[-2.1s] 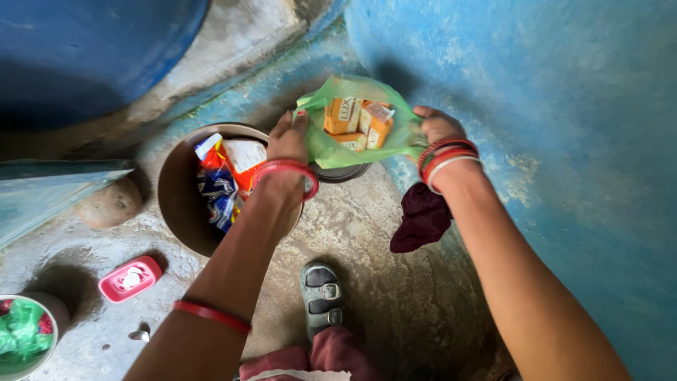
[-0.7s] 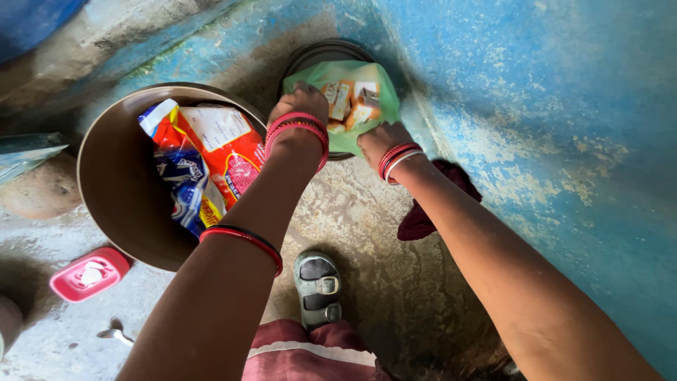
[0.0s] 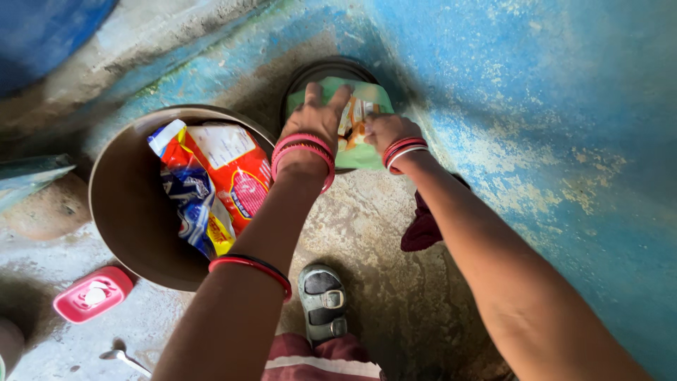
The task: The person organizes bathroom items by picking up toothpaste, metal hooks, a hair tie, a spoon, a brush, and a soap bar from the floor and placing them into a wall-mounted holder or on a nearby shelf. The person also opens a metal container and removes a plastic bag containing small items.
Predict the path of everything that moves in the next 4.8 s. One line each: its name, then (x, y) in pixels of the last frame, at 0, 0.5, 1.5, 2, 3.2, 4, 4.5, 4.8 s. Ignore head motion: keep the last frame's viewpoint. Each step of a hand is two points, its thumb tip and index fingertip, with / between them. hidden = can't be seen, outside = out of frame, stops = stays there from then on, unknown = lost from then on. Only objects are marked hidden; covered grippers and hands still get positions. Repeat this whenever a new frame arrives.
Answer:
green plastic bag of soap bars: (347, 121) (350, 118) (352, 129) (346, 121) (355, 121) (351, 113) (342, 159) (342, 159)
orange wrapped Lux soap bar: hidden hidden hidden hidden (348, 132) (367, 115) (363, 141) (291, 164)
left hand: (319, 123)/(341, 89) (316, 129)/(323, 93) (338, 130)/(325, 108) (300, 115)/(298, 106) (315, 116)/(314, 69) (317, 99)/(300, 90) (358, 128)/(315, 91) (251, 150)/(244, 122)
right hand: (365, 138)/(369, 129) (353, 132)/(343, 131) (342, 177)/(341, 177) (364, 139)/(344, 124) (360, 139)/(358, 102) (369, 123)/(372, 112) (364, 149)/(358, 125) (296, 192)/(312, 145)

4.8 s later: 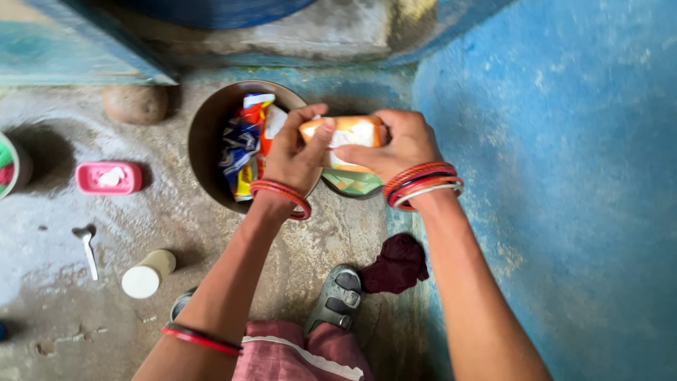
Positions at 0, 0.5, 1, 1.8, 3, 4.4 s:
orange wrapped Lux soap bar: (342, 142) (130, 226) outside hidden hidden hidden
left hand: (329, 123)/(327, 111) outside/(46, 239) outside unknown
right hand: (339, 154)/(357, 139) outside/(4, 259) outside unknown

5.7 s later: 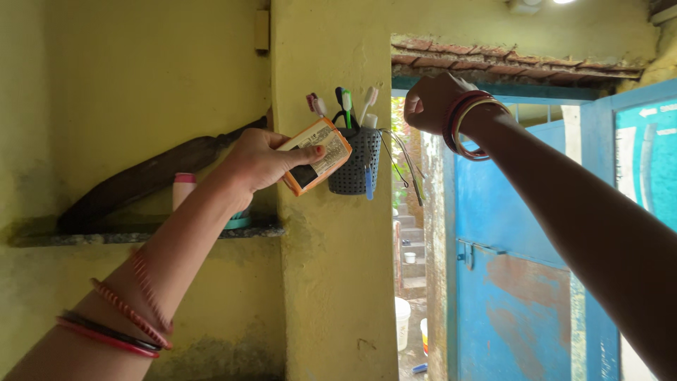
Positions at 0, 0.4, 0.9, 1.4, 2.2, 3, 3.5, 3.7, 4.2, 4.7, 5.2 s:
orange wrapped Lux soap bar: (314, 157) (315, 152) (321, 146) (306, 145) (354, 203) outside outside outside outside outside outside
knife with red handle: hidden hidden hidden (367, 105) (458, 155) outside outside outside outside outside outside
left hand: (323, 156)/(308, 162) (326, 151)/(307, 155) (333, 144)/(313, 144) (314, 144)/(297, 150) (355, 199)/(355, 211) outside outside outside outside outside outside
right hand: (410, 117)/(411, 118) (381, 95)/(379, 95) (356, 105)/(367, 94) (361, 65)/(368, 62) (470, 109)/(465, 108) outside outside outside outside outside outside

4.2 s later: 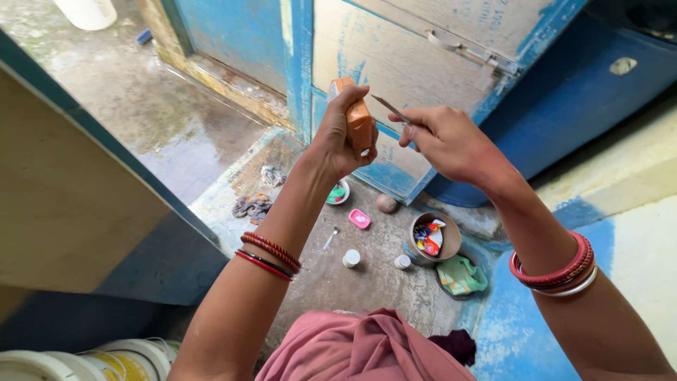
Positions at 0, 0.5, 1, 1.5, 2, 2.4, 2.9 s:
orange wrapped Lux soap bar: (352, 114) (440, 115) (484, 117) (440, 112) (412, 111) (406, 101) (406, 97)
knife with red handle: (410, 124) (491, 136) (519, 144) (486, 120) (472, 118) (467, 127) (464, 131)
left hand: (363, 83)/(363, 109) (449, 108)/(457, 114) (493, 114)/(498, 119) (445, 102)/(440, 118) (410, 99)/(411, 113) (404, 89)/(406, 103) (404, 87)/(404, 100)
right hand: (408, 131)/(390, 118) (482, 121)/(467, 134) (516, 119)/(501, 136) (463, 112)/(460, 118) (467, 118)/(460, 116) (466, 122)/(463, 126) (460, 131)/(464, 129)

